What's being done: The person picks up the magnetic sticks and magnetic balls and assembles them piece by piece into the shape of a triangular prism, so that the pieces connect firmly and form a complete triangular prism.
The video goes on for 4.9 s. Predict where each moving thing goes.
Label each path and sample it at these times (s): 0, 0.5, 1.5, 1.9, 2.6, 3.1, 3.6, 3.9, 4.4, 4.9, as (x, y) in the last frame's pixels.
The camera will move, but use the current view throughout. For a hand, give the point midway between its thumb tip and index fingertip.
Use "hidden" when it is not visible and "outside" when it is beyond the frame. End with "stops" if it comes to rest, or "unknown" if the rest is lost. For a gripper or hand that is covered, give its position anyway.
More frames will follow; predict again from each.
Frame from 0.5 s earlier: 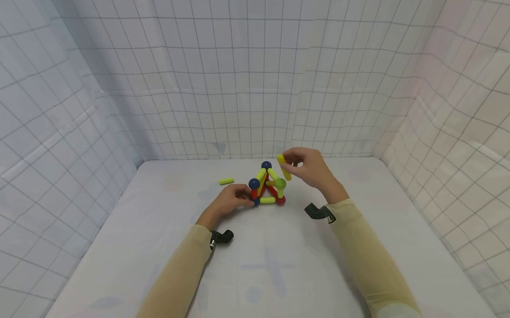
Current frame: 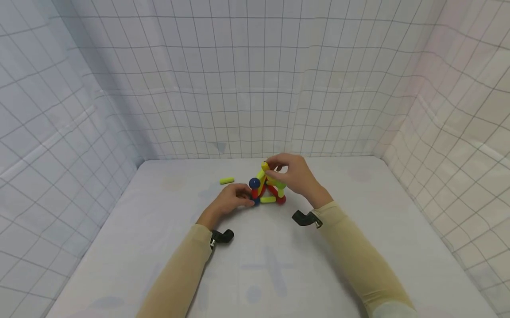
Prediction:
long yellow magnetic stick: (269, 174) (268, 185) (270, 191) stops
right hand: (258, 170) (256, 181) (258, 188) (257, 188) (260, 181) (278, 182) (272, 197) stops

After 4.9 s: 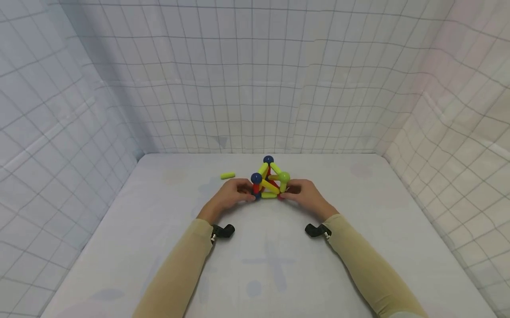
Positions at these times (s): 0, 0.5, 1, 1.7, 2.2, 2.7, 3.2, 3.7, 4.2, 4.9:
short lime-green magnetic stick: (228, 175) (228, 175) (228, 175) (228, 177) (241, 165) (263, 165) (272, 170) (272, 174) (272, 177) (272, 179)
left hand: (247, 194) (232, 174) (220, 172) (219, 177) (233, 166) (255, 167) (264, 170) (265, 176) (264, 179) (263, 181)

